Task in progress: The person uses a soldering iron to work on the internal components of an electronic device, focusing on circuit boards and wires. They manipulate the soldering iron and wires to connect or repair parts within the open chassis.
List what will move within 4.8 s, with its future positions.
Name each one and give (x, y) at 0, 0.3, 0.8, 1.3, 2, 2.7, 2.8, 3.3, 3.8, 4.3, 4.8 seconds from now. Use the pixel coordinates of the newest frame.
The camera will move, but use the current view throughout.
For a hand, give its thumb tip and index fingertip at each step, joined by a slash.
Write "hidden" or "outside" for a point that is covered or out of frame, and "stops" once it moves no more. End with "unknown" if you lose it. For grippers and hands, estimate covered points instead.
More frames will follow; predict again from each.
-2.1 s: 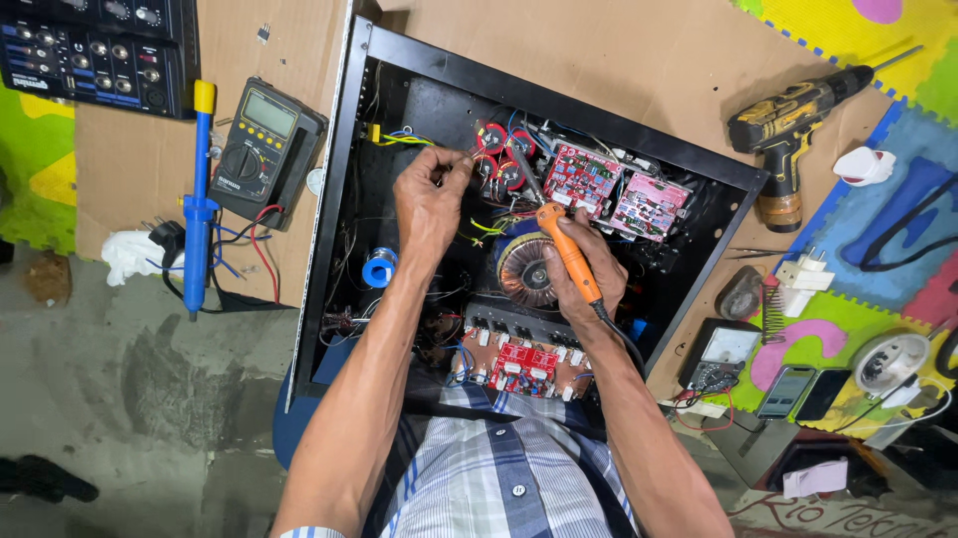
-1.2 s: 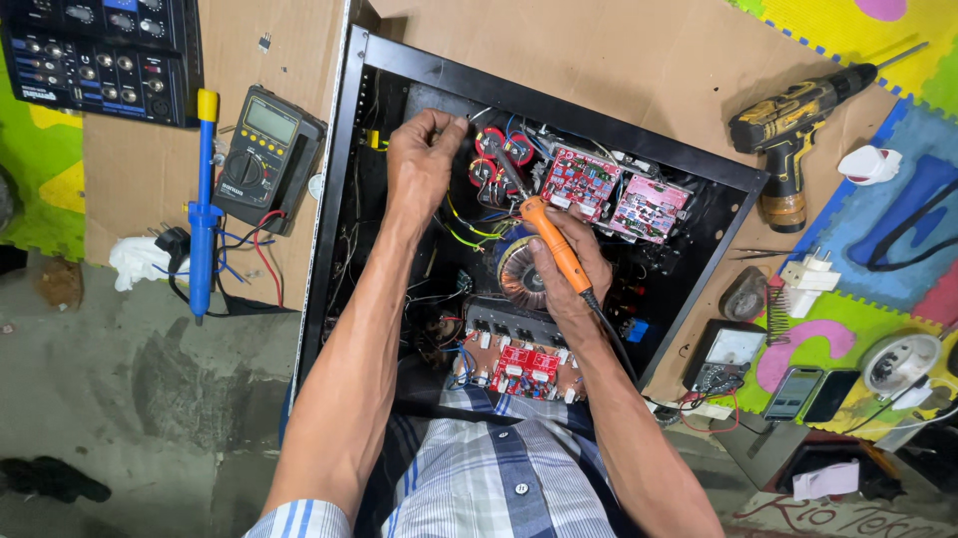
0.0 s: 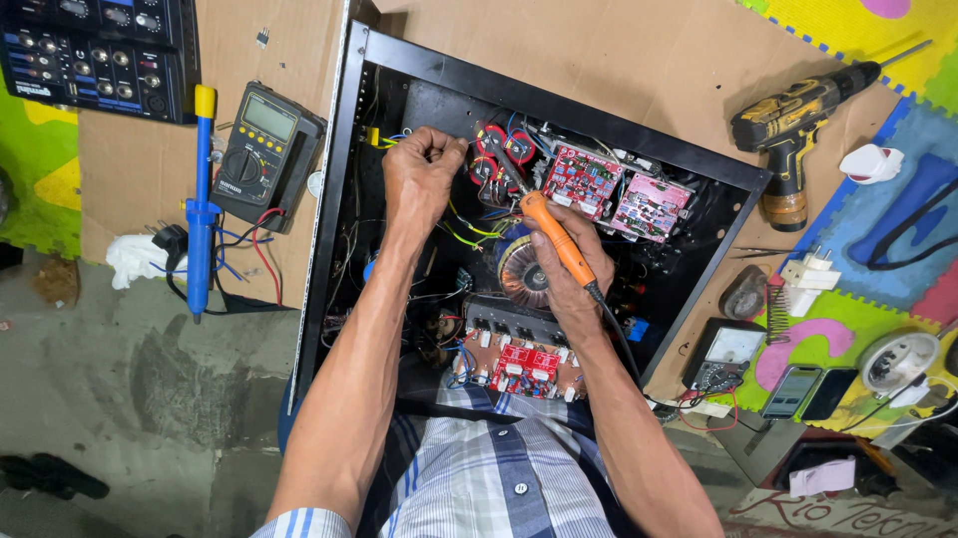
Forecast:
thin silver solder wire: (467, 143) (469, 144) (469, 143) (472, 142) (485, 117) stops
left hand: (463, 145)/(461, 151) (464, 144)/(462, 150) (465, 144)/(463, 149) (468, 143)/(466, 147) (492, 124)/(484, 120) stops

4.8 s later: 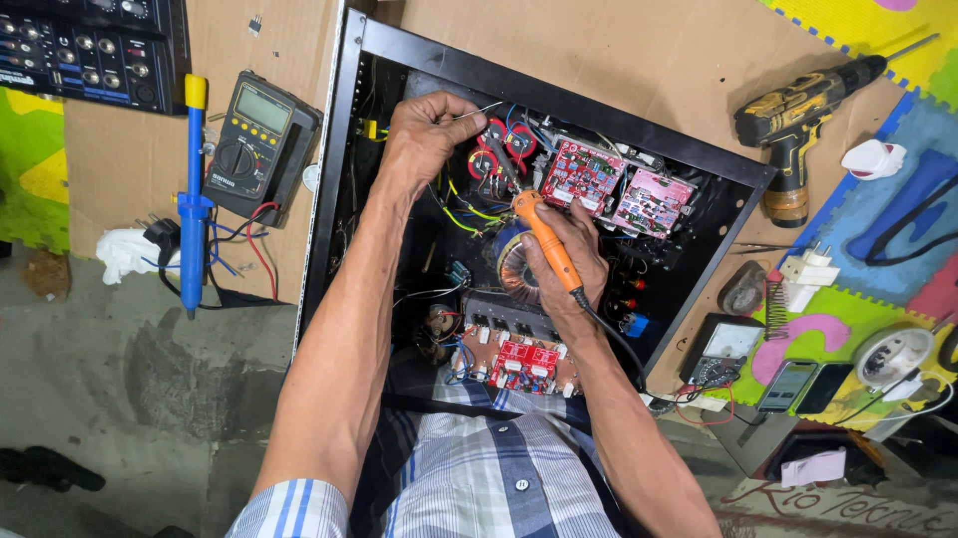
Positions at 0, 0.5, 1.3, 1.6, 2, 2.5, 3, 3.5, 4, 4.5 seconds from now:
orange soldering iron: (534, 220) (530, 222) (529, 222) (528, 222) (552, 241) (581, 285) (583, 293) (582, 295) (582, 293) (597, 299)
left hand: (486, 120)/(479, 118) (486, 121)/(479, 119) (485, 122)/(478, 118) (485, 121)/(479, 118) (485, 122)/(479, 118) (486, 124)/(480, 119) (486, 123)/(480, 126) (484, 123)/(481, 126) (483, 131)/(481, 132) (489, 203)/(501, 182)
right hand: (530, 242)/(544, 211) (521, 240)/(537, 215) (518, 239)/(538, 215) (517, 240)/(538, 215) (543, 261)/(562, 241) (572, 304)/(593, 279) (575, 314)/(596, 288) (573, 316)/(593, 290) (574, 312)/(594, 287) (591, 315)/(609, 292)

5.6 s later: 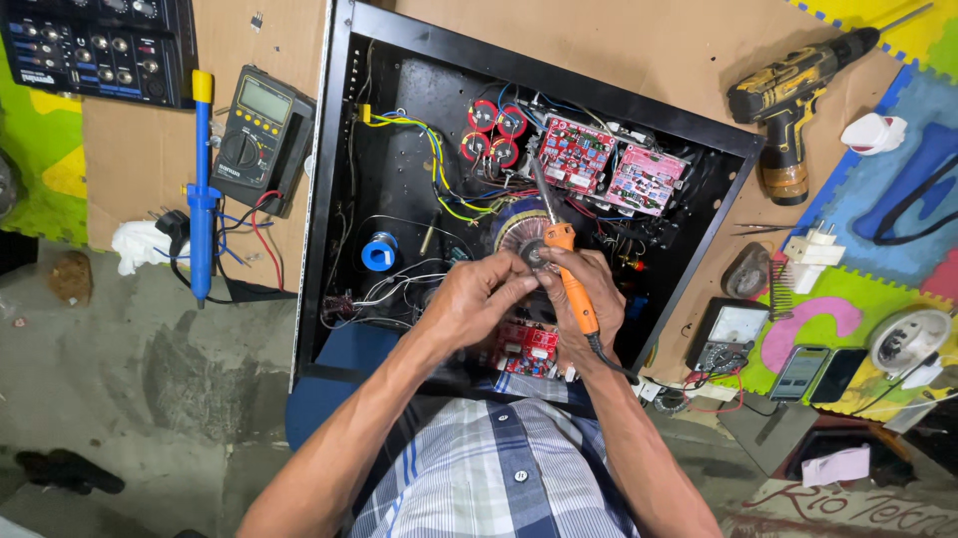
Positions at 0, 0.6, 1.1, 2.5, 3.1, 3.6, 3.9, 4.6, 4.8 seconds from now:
orange soldering iron: (563, 250) (588, 233) (544, 213) (528, 221) (531, 223) (562, 219) (561, 216) stops
thin silver solder wire: (530, 271) (461, 173) (467, 165) stops
left hand: (529, 282)/(528, 282) (460, 186)/(451, 193) (461, 172)/(456, 184) (465, 172)/(459, 181) (463, 173)/(459, 181) (465, 174)/(459, 183) (475, 174)/(469, 181) stops
right hand: (540, 272)/(554, 249) (584, 253)/(592, 231) (540, 219)/(552, 199) (523, 233)/(532, 210) (527, 234)/(538, 211) (553, 235)/(570, 208) (565, 225)/(576, 203) stops

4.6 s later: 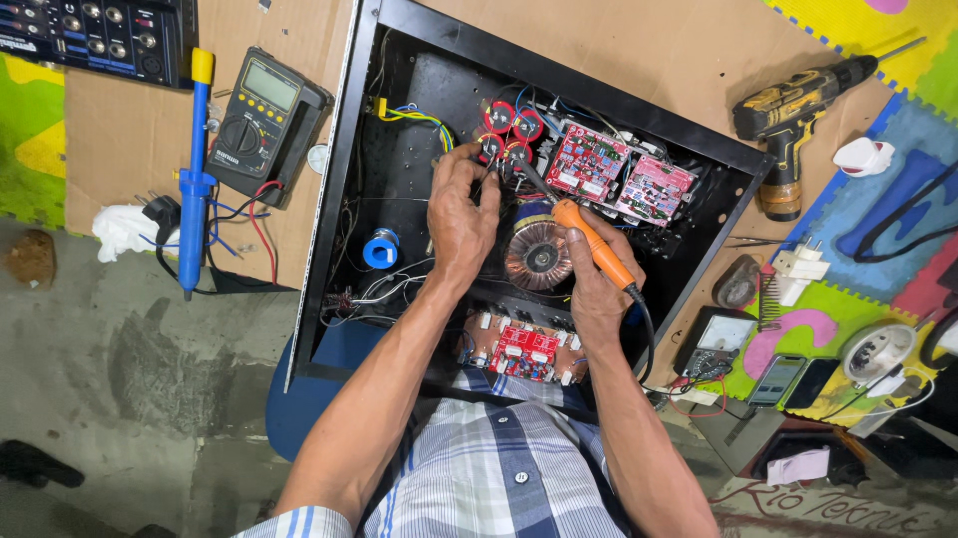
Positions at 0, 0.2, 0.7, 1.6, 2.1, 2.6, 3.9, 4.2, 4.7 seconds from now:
thin silver solder wire: (491, 166) (490, 166) (491, 167) (492, 166) (503, 156) (513, 146) stops
left hand: (493, 176)/(486, 184) (493, 176)/(486, 184) (493, 177)/(486, 184) (496, 174)/(487, 179) (490, 164)/(482, 165) (509, 157)/(503, 143) stops

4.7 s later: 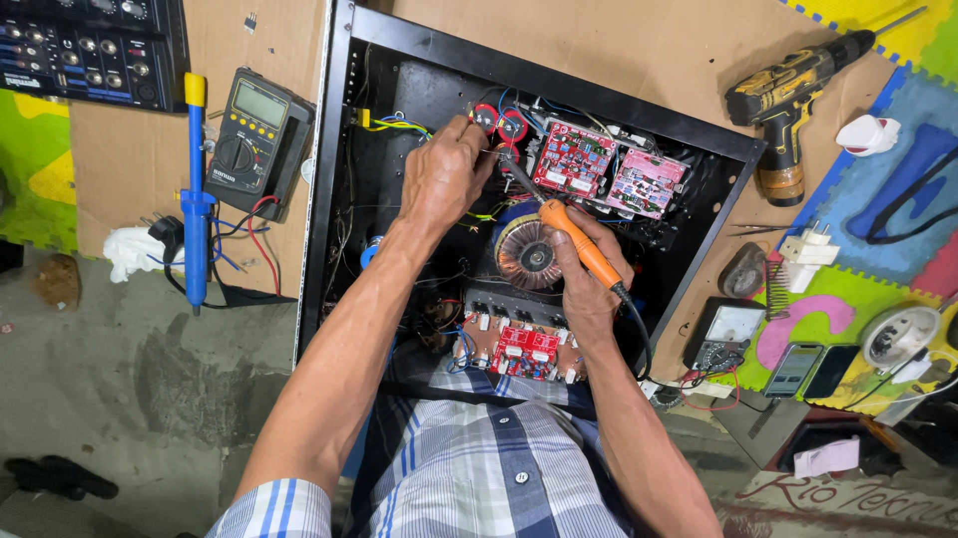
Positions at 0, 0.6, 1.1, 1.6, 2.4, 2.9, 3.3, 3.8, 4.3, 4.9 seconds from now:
orange soldering iron: (563, 224) (581, 241) (657, 313) (661, 336) (840, 465) (675, 328) (554, 313) (542, 205) (517, 193) (515, 198)
thin silver solder wire: (493, 152) (493, 148) hidden hidden (439, 268) (520, 334) (517, 341) (450, 173) stops
left hand: (495, 156)/(481, 149) (495, 157)/(480, 150) (491, 155)/(474, 150) (483, 169)/(486, 148) (430, 280)/(433, 280) (507, 340)/(513, 332) (522, 347)/(526, 338) (445, 192)/(447, 192) (449, 176)/(454, 175) (452, 176)/(457, 176)
right hand: (562, 229)/(576, 210) (582, 250)/(596, 232) (659, 329)/(673, 304) (662, 353)/(678, 327) (850, 486)/(850, 492) (644, 349)/(659, 337) (533, 333)/(538, 321) (541, 217)/(552, 196) (517, 207)/(522, 185) (515, 211)/(518, 189)

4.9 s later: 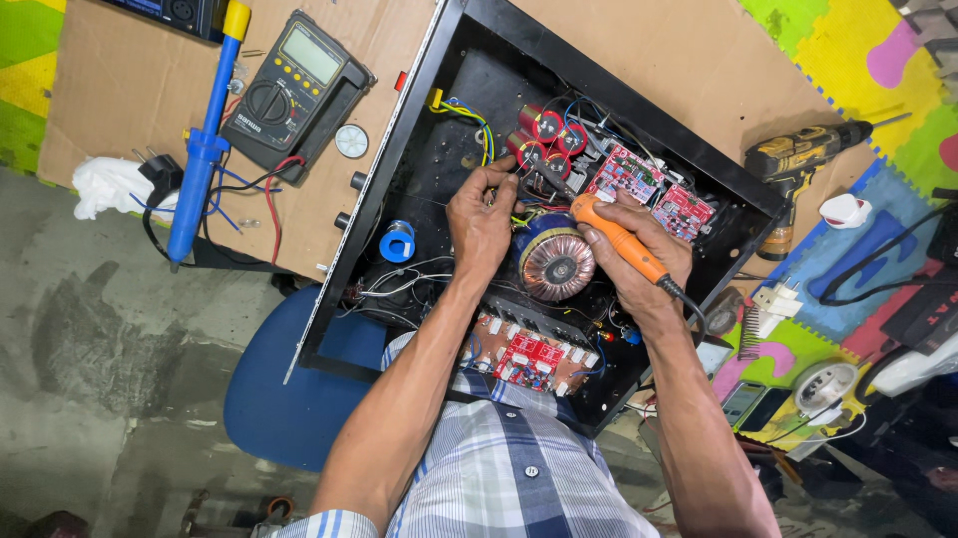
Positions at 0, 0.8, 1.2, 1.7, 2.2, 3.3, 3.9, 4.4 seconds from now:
orange soldering iron: (594, 218) (591, 219) (590, 218) (588, 217) (587, 217) (628, 332) (628, 342) (630, 341)
left hand: (511, 181)/(516, 182) (512, 178)/(518, 179) (515, 177)/(519, 176) (514, 177)/(519, 177) (512, 179)/(517, 180) (643, 434)/(620, 378) outside unknown
right hand: (591, 231)/(601, 210) (587, 231)/(597, 211) (585, 232)/(594, 210) (583, 231)/(592, 210) (581, 231)/(591, 210) (609, 352)/(617, 335) (598, 356)/(624, 349) (600, 356)/(623, 348)

